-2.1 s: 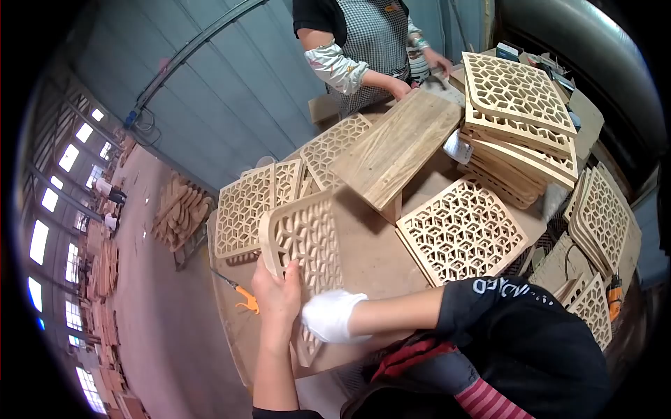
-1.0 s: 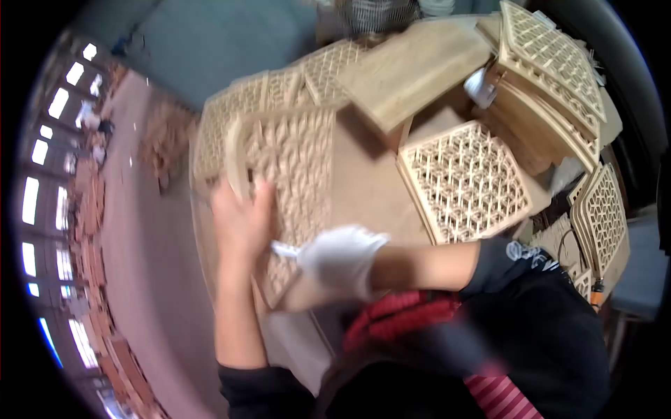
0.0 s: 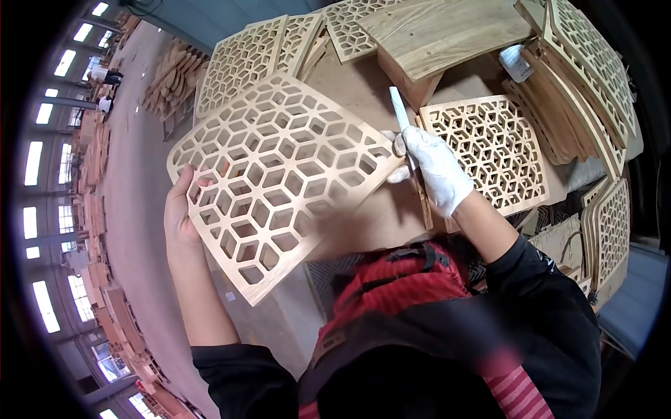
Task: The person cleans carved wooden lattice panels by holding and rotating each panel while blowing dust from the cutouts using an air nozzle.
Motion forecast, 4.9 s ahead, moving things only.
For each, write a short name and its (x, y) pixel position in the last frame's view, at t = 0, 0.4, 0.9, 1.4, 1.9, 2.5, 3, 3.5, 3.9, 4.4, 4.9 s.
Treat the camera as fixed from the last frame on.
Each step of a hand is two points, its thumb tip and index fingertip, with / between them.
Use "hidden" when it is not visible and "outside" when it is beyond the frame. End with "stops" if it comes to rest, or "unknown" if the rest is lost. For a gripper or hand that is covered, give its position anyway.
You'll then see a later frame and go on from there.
carved wooden lattice panel: (279, 178) (290, 185) (282, 177) (256, 129) (250, 121) (245, 131) (263, 146) (260, 158) (255, 166) (255, 165) (241, 154)
wooden stick with white sandpaper sleeve: (409, 145) (415, 148) (417, 149) (423, 140) (392, 140) (373, 135) (376, 155) (374, 163) (370, 158) (367, 155) (378, 154)
left hand: (190, 164)/(206, 164) (205, 170)/(218, 169) (197, 167)/(210, 164) (185, 212)/(174, 187) (171, 208)/(158, 181) (172, 220)/(157, 186) (195, 215)/(187, 196) (198, 207)/(195, 189) (208, 199)/(212, 187) (210, 196)/(212, 185) (182, 212)/(184, 200)
right hand: (404, 129)/(397, 150) (409, 129)/(395, 148) (414, 132)/(403, 153) (426, 124)/(410, 144) (390, 116)/(376, 128) (367, 105)/(352, 115) (371, 128)/(356, 137) (368, 134)/(362, 142) (362, 133)/(355, 133) (360, 126)/(357, 149) (374, 129)/(368, 146)

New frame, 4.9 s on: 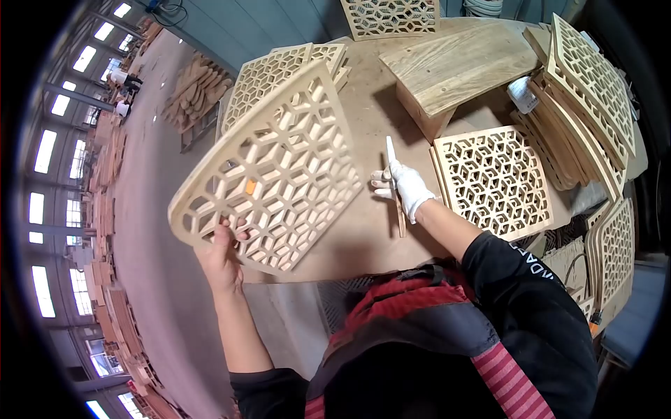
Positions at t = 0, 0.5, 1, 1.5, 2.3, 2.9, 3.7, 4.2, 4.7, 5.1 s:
carved wooden lattice panel: (275, 176) (261, 174) (264, 177) (276, 182) (265, 197) (284, 212) (316, 223) (306, 223) stops
wooden stick with white sandpaper sleeve: (395, 182) (393, 174) (327, 233) (346, 220) (394, 238) (399, 222) (406, 215) (379, 233) (341, 235) (328, 235)
left hand: (217, 224)/(218, 213) (199, 228)/(209, 221) (188, 228)/(206, 228) (192, 234)/(210, 231) (191, 237)/(206, 237) (225, 245)/(239, 243) (275, 259)/(282, 256) (348, 245)/(341, 231) (303, 226)/(317, 221) (279, 229)/(294, 226)
right hand: (392, 159)/(386, 175) (388, 151)/(379, 167) (332, 237)/(316, 217) (344, 226)/(325, 192) (398, 240)/(400, 236) (403, 226)/(407, 223) (410, 213)/(412, 215) (378, 242)/(380, 237) (371, 256)/(367, 248) (382, 256)/(371, 249)

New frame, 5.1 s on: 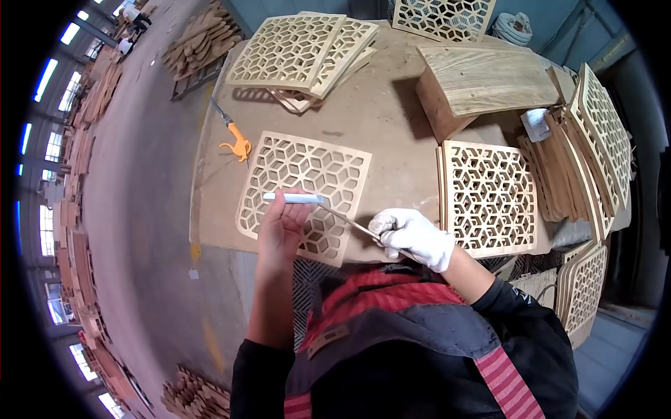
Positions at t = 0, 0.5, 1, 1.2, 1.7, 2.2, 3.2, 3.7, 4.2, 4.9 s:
carved wooden lattice panel: (304, 192) (304, 192) (304, 192) (304, 192) (304, 192) (303, 195) (347, 198) (337, 191) (292, 130) (333, 152)
wooden stick with white sandpaper sleeve: (330, 208) (330, 212) (354, 230) (361, 235) (349, 240) (363, 158) (455, 160) (439, 150) (430, 24) (434, 5)
left hand: (275, 192)/(291, 192) (280, 194)/(291, 188) (327, 211)/(332, 199) (340, 221)/(347, 209) (335, 226)/(338, 213) (311, 248)/(320, 247) (290, 242)/(310, 241) (273, 239)/(281, 227) (190, 154)/(212, 151) (222, 120)/(248, 124)
right hand: (384, 243)/(374, 233) (384, 242)/(374, 234) (363, 240)/(354, 230) (358, 226)/(350, 248) (353, 236)/(357, 253) (366, 158)/(369, 161) (457, 152)/(442, 151) (437, 138)/(420, 136) outside/(412, 2) outside

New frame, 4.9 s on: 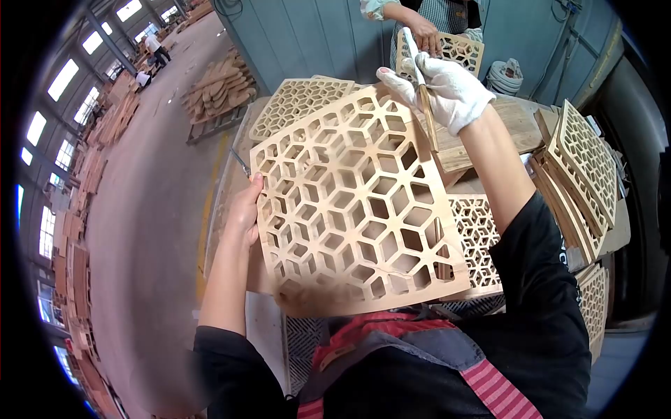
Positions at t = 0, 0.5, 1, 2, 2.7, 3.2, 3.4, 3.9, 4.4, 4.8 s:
carved wooden lattice panel: (346, 204) (343, 206) (345, 214) (342, 222) (356, 237) (358, 258) (347, 247) (322, 234) (348, 231) (348, 240)
wooden stick with white sandpaper sleeve: (421, 86) (417, 97) (415, 109) (408, 123) (412, 146) (399, 164) (391, 168) (374, 164) (391, 200) (381, 206)
left hand: (258, 172)/(277, 178) (250, 172)/(263, 187) (257, 175)/(273, 185) (260, 183)/(271, 194) (282, 215)/(297, 216) (331, 252)/(350, 256) (338, 256)/(361, 254) (302, 224)/(298, 173) (316, 225)/(316, 182) (289, 158)/(338, 203)
right hand: (415, 55)/(402, 62) (414, 69)/(400, 78) (407, 85)/(395, 90) (405, 96)/(394, 99) (409, 121)/(401, 133) (396, 145)/(389, 158) (383, 148)/(377, 159) (367, 149)/(360, 157) (386, 201)/(382, 201) (382, 210)/(365, 204)

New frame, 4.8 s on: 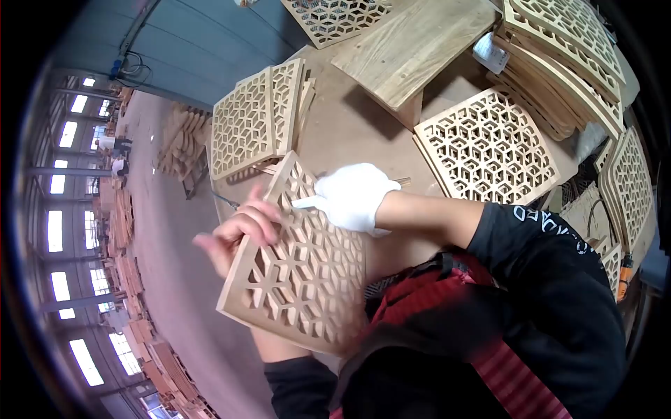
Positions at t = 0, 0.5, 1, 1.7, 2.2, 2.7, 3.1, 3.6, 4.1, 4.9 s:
carved wooden lattice panel: (302, 264) (307, 261) (304, 259) (309, 271) (310, 272) (302, 267) (305, 266) (304, 264) (305, 263) (320, 268)
wooden stick with white sandpaper sleeve: (333, 196) (335, 192) (334, 198) (338, 213) (336, 199) (350, 199) (338, 199) (339, 192) (347, 190) (367, 205)
left hand: (189, 240)/(261, 244) (220, 241)/(264, 267) (222, 245)/(264, 268) (228, 269)/(268, 288) (233, 271)/(274, 288) (219, 263)/(257, 288) (222, 264)/(259, 285) (224, 258)/(266, 279) (227, 262)/(268, 280) (244, 249)/(282, 278)
right hand: (334, 202)/(318, 201) (323, 206)/(323, 206) (323, 216)/(319, 213) (328, 230)/(319, 222) (325, 224)/(326, 222) (338, 203)/(354, 206) (339, 212)/(339, 212) (312, 205)/(331, 203) (332, 206)/(339, 205) (354, 225)/(351, 224)

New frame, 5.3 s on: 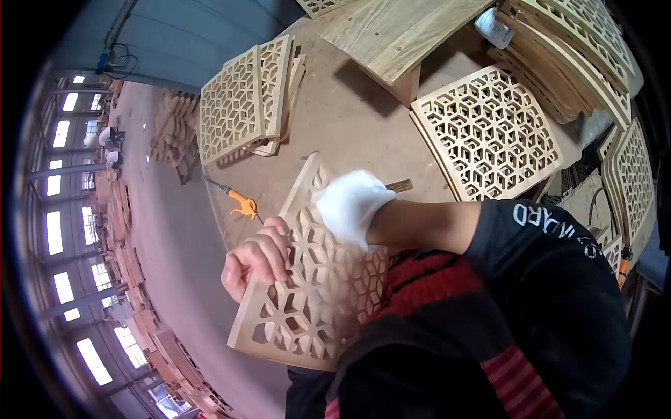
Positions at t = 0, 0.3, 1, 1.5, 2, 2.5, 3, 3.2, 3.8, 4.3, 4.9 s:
carved wooden lattice panel: (312, 270) (310, 277) (301, 280) (300, 283) (299, 284) (303, 285) (299, 293) (291, 289) (307, 274) (302, 270) (306, 274)
wooden stick with white sandpaper sleeve: (359, 197) (359, 196) (380, 199) (352, 208) (358, 214) (356, 209) (374, 203) (360, 197) (362, 191) (366, 186) (371, 193)
left hand: (225, 255)/(269, 284) (222, 265)/(266, 290) (209, 277)/(246, 299) (216, 274)/(258, 299) (214, 278)/(254, 302) (217, 275)/(258, 299) (209, 303)/(236, 315) (198, 312)/(231, 321) (216, 279)/(253, 300) (216, 268)/(253, 292) (215, 274)/(254, 298)
right hand: (343, 221)/(336, 216) (335, 213)/(341, 213) (375, 208)/(392, 208) (345, 229)/(341, 224) (369, 229)/(368, 227) (364, 241)/(345, 230) (367, 209)/(351, 212) (353, 199)/(358, 202) (348, 209)/(348, 205) (352, 204)/(356, 198) (356, 212)/(364, 208)

